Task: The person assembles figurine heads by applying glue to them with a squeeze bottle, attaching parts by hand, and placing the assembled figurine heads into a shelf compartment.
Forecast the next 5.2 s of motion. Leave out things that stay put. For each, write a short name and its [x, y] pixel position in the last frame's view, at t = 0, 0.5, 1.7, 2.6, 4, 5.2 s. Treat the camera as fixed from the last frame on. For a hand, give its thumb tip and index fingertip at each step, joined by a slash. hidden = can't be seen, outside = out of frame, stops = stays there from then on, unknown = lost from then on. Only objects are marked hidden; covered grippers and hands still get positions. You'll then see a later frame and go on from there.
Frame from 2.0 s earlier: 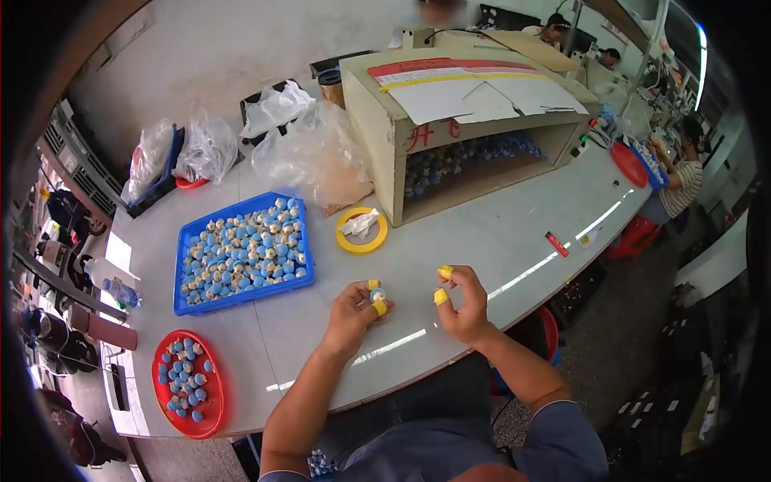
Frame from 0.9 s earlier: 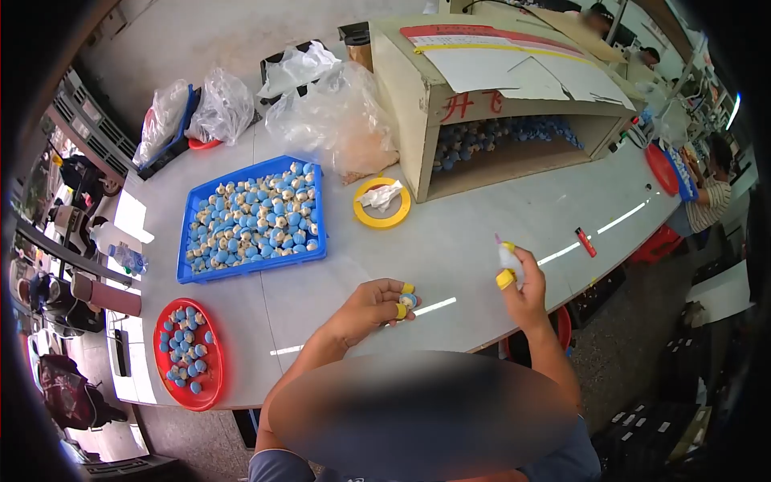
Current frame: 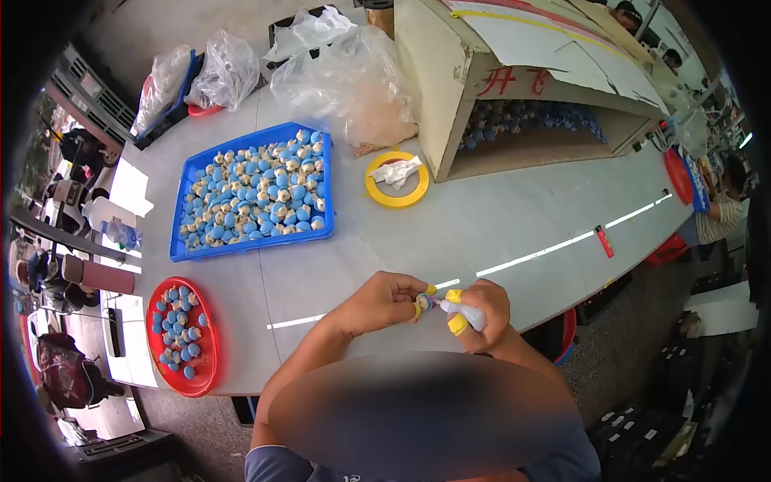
small white glue squeeze bottle: [465, 313] [464, 316] [465, 324] [464, 319] [636, 239] [631, 236]
blue and cream figurine head: [423, 302] [423, 299] [424, 297] [425, 296] [421, 286] [420, 284]
left hand: [417, 310]/[432, 295] [420, 307]/[432, 293] [418, 301]/[430, 288] [418, 303]/[432, 290] [415, 293]/[423, 276] [420, 297]/[423, 277]
right hand: [452, 314]/[456, 301] [448, 316]/[454, 303] [450, 320]/[456, 310] [450, 316]/[456, 305] [630, 236]/[636, 236] [524, 127]/[525, 110]

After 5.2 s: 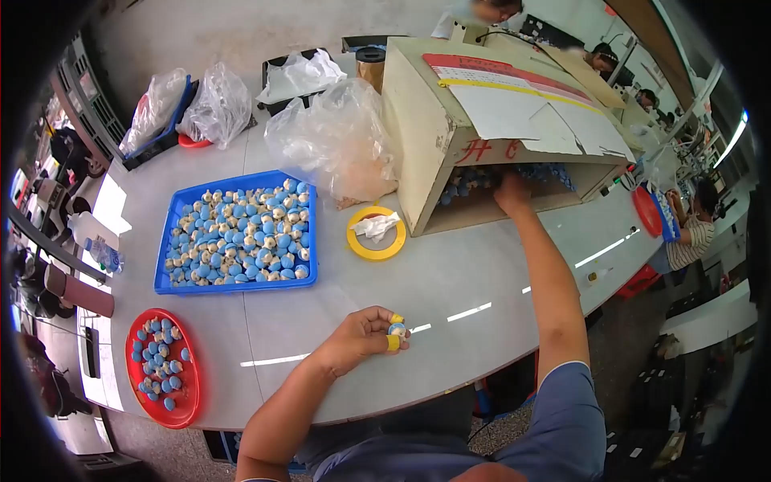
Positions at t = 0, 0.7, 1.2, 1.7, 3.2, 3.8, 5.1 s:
small blue figurine part: hidden [453, 297] [452, 313] [414, 330] [403, 331] stops
right hand: [496, 182]/[497, 165] [456, 306]/[458, 297] [467, 320]/[462, 316] [419, 337]/[420, 325] [414, 335]/[405, 317] stops

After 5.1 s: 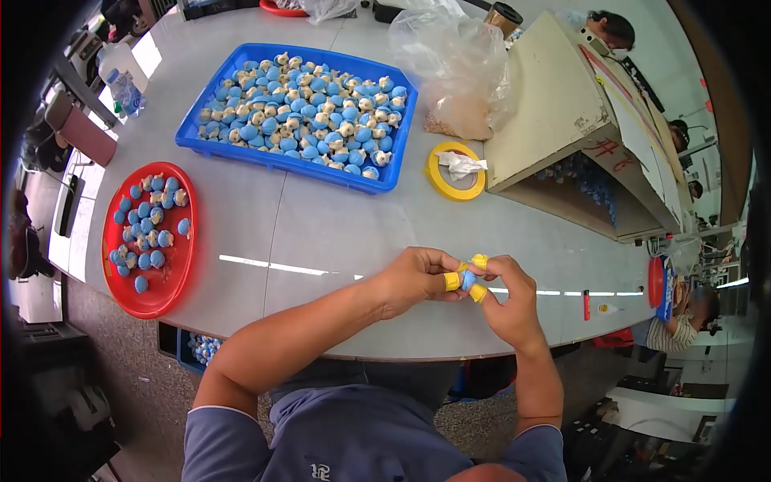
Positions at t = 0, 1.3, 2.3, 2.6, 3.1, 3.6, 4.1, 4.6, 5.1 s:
blue and cream figurine head: [461, 278] [443, 253] [444, 260] stops
small blue figurine part: [469, 280] [446, 254] hidden hidden hidden hidden hidden hidden hidden
left hand: [461, 283]/[467, 274] [439, 242]/[440, 244] [444, 243]/[442, 252] stops
right hand: [478, 289]/[481, 266] [454, 240]/[456, 260] [455, 246]/[459, 267] stops

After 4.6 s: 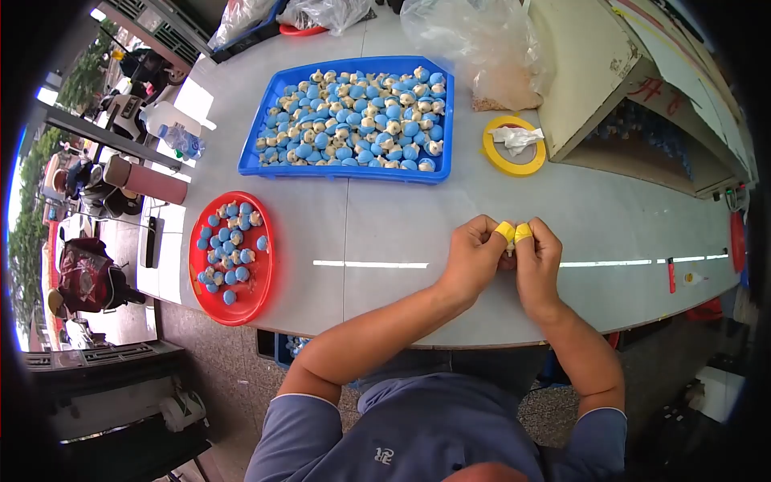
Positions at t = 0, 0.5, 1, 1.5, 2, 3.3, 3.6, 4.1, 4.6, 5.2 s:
blue and cream figurine head: [511, 245] [511, 244] [512, 244] [511, 244] [506, 223] [524, 244] stops
small blue figurine part: hidden hidden hidden hidden [511, 225] [528, 245] stops
left hand: [508, 224]/[507, 238] [508, 226]/[509, 237] [507, 228]/[508, 237] [507, 229]/[508, 237] [500, 214]/[498, 216] [519, 246]/[521, 237] stops
right hand: [520, 230]/[526, 248] [521, 229]/[526, 249] [521, 229]/[527, 250] [521, 230]/[526, 250] [513, 235]/[516, 220] [534, 243]/[534, 237] [534, 247]/[540, 241] stops

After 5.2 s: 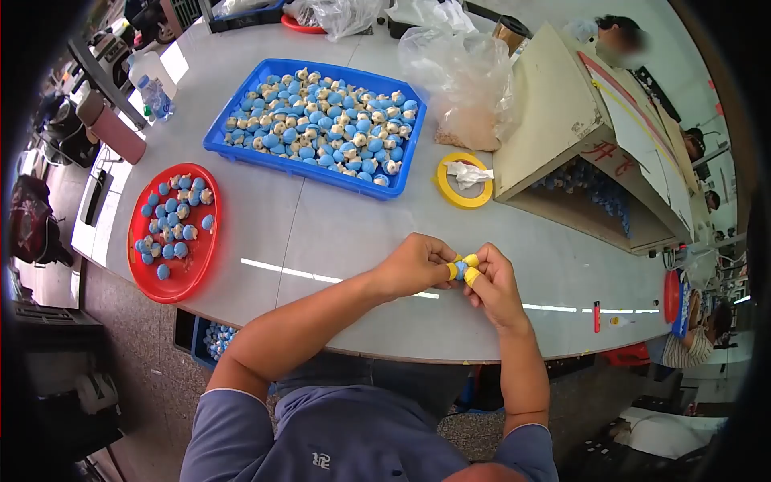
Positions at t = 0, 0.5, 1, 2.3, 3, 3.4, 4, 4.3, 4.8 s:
blue and cream figurine head: [460, 270] [460, 269] [460, 268] [469, 273] [475, 278] [476, 279] [472, 277] [463, 264] [212, 202]
small blue figurine part: [463, 270] [462, 269] [463, 269] [472, 276] [477, 279] [477, 281] [475, 278] [466, 265] [214, 203]
left hand: [452, 271]/[457, 266] [449, 272]/[454, 265] [452, 272]/[455, 266] [464, 261]/[464, 267] [466, 271]/[471, 272] [466, 276]/[470, 269] [468, 278]/[471, 267] [462, 265]/[466, 250] [220, 198]/[207, 183]
right hand: [469, 271]/[472, 268] [468, 272]/[472, 269] [467, 269]/[472, 268] [462, 287]/[474, 261] [454, 288]/[489, 271] [454, 294]/[490, 273] [452, 287]/[486, 271] [449, 284]/[477, 262] [471, 282]/[492, 263]

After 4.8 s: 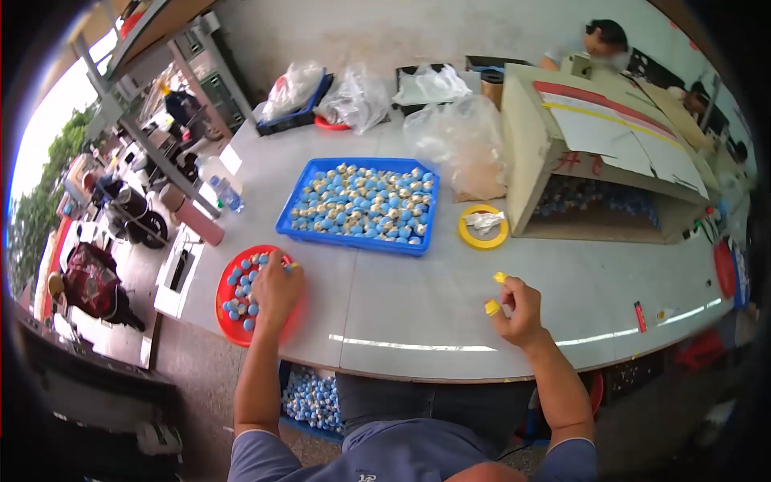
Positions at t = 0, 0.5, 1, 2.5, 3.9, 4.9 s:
small white glue squeeze bottle: [665, 313] [665, 313] [665, 313] [665, 313] [505, 327] [495, 329]
blue and cream figurine head: hidden hidden hidden [478, 287] [465, 314] [465, 318]
left hand: [294, 266]/[283, 256] [429, 280]/[422, 283] [481, 285]/[481, 283] [479, 292]/[479, 281] [463, 318]/[470, 310] [463, 325]/[468, 317]
right hand: [487, 303]/[500, 282] [515, 286]/[521, 274] [617, 227]/[620, 212] [500, 308]/[507, 283] [492, 326]/[504, 316] [484, 328]/[494, 317]

